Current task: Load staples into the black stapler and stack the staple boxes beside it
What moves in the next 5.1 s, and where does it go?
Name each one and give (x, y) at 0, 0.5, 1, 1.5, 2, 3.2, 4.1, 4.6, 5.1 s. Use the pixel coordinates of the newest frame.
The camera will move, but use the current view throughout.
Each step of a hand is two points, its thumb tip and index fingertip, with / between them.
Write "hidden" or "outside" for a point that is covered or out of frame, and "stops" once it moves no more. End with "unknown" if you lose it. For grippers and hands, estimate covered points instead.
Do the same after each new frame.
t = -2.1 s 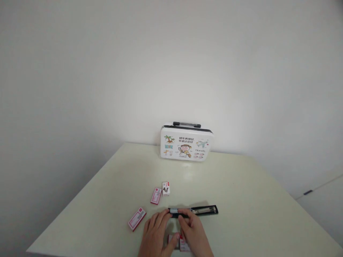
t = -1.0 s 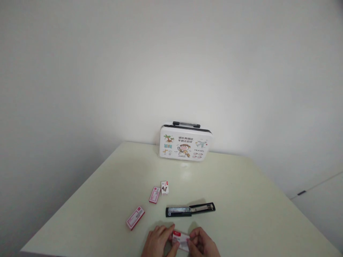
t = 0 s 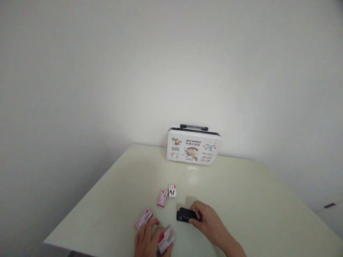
black stapler: (188, 215) (191, 211) (180, 212) (149, 213) (138, 206) (138, 206) (138, 206) (138, 204) (193, 217)
red and white staple box with gray picture: (166, 240) (162, 220) (170, 206) (150, 206) (128, 207) (129, 210) stops
larger pink staple box: (144, 218) hidden hidden hidden (122, 207) (121, 210) stops
smaller pink staple box: (162, 198) (163, 197) (163, 190) (139, 194) (126, 192) stops
small white box with black picture: (172, 191) (172, 191) (170, 192) (145, 196) (133, 192) stops
left hand: (169, 242)/(165, 232) (164, 221)/(162, 200) (171, 206)/(172, 191) (142, 208)/(146, 196) (128, 206)/(129, 196) (183, 230)/(184, 211) (183, 233)/(184, 214) (182, 250)/(181, 237) (180, 239)/(186, 224)
right hand: (194, 221)/(193, 216) (192, 211)/(193, 207) (176, 208)/(175, 203) (147, 211)/(149, 199) (172, 213)/(175, 201) (196, 231)/(196, 214) (195, 230)/(196, 213) (135, 205)/(143, 186) (184, 219)/(181, 211)

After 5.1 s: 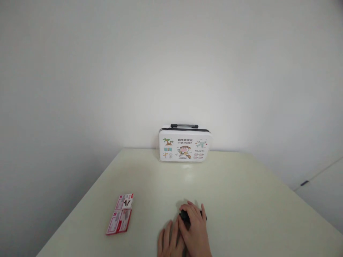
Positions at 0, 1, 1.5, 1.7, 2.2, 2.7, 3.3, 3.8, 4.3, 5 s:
black stapler: (192, 216) (188, 207) (188, 207) (188, 207) (188, 207) (188, 207) (192, 212) (192, 213) (194, 213) (181, 217)
red and white staple box with gray picture: (124, 221) (169, 226) (192, 230) (191, 231) (184, 232) (193, 234) (192, 236) stops

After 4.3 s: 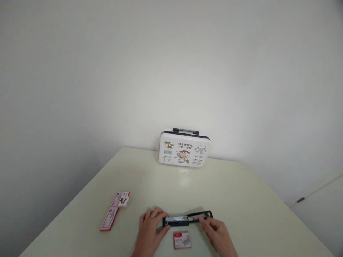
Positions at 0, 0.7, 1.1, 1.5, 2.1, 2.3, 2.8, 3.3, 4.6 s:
black stapler: (187, 218) (174, 220) (192, 218) (183, 229) stops
red and white staple box with gray picture: (182, 240) (182, 240) (181, 241) (168, 232) (169, 232) (169, 232) hidden hidden hidden
larger pink staple box: (109, 218) (109, 218) (109, 218) (109, 218) (119, 224) (143, 238) (171, 233) stops
smaller pink staple box: (117, 200) (117, 200) (117, 200) (117, 200) (117, 200) (117, 200) (117, 200) (119, 209) (173, 232)
small white box with black picture: (124, 200) (124, 200) (124, 200) (124, 200) (124, 200) (124, 200) (124, 200) (124, 200) (145, 198)
left hand: (170, 227)/(170, 217) (168, 229)/(169, 218) (174, 254)/(192, 247) (161, 250)/(172, 217) (123, 225)/(118, 211) outside/(146, 223) (174, 253)/(180, 222) (121, 213)/(120, 200) (146, 195)/(145, 195)
right hand: (202, 220)/(202, 234) (177, 227)/(177, 223) (189, 215)/(195, 219) (184, 225)/(184, 227) (179, 225)/(179, 224) (179, 226)/(179, 223) (179, 227)/(179, 224) (179, 226)/(179, 225) (178, 256)/(183, 220)

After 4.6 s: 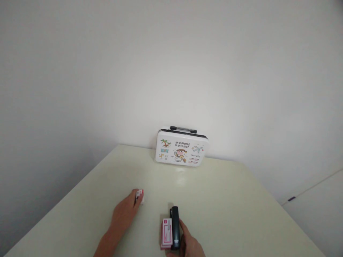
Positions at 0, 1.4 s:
black stapler: (175, 228) (227, 215)
larger pink staple box: (167, 238) (222, 223)
smaller pink staple box: (167, 231) (222, 218)
small white box with black picture: (139, 197) (215, 203)
left hand: (141, 194)/(139, 194) (214, 204)/(202, 193)
right hand: (172, 256)/(178, 219) (235, 233)/(235, 211)

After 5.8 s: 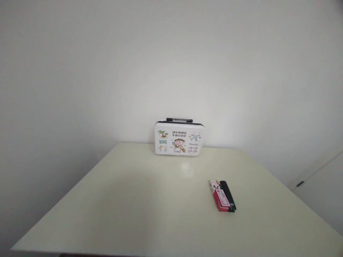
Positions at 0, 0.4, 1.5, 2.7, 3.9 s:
black stapler: (228, 196) (218, 198) (185, 207) (180, 207) (185, 205)
red and white staple box with gray picture: (221, 206) (221, 206) (221, 206) (221, 206) (176, 225)
larger pink staple box: (221, 203) (221, 203) (151, 198) (130, 202) (130, 202)
smaller pink staple box: (222, 198) (222, 198) (151, 194) (151, 190) (151, 190)

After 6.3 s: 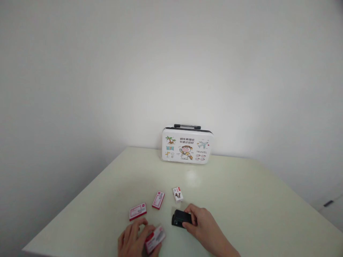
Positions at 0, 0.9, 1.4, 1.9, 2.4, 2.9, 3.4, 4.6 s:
black stapler: (183, 218) (189, 201) (177, 219) (147, 217) (134, 211) stops
red and white staple box with gray picture: hidden (164, 218) (165, 214) (144, 216) (123, 219) stops
smaller pink staple box: (158, 200) (161, 198) (161, 198) (137, 199) (123, 200) stops
small white box with black picture: (177, 194) (177, 194) (169, 201) (144, 201) (131, 198) stops
right hand: (187, 225)/(186, 219) (186, 195)/(188, 195) (175, 211)/(175, 207) (148, 212)/(148, 205) (182, 216)/(185, 200) (188, 227)/(188, 209) stops

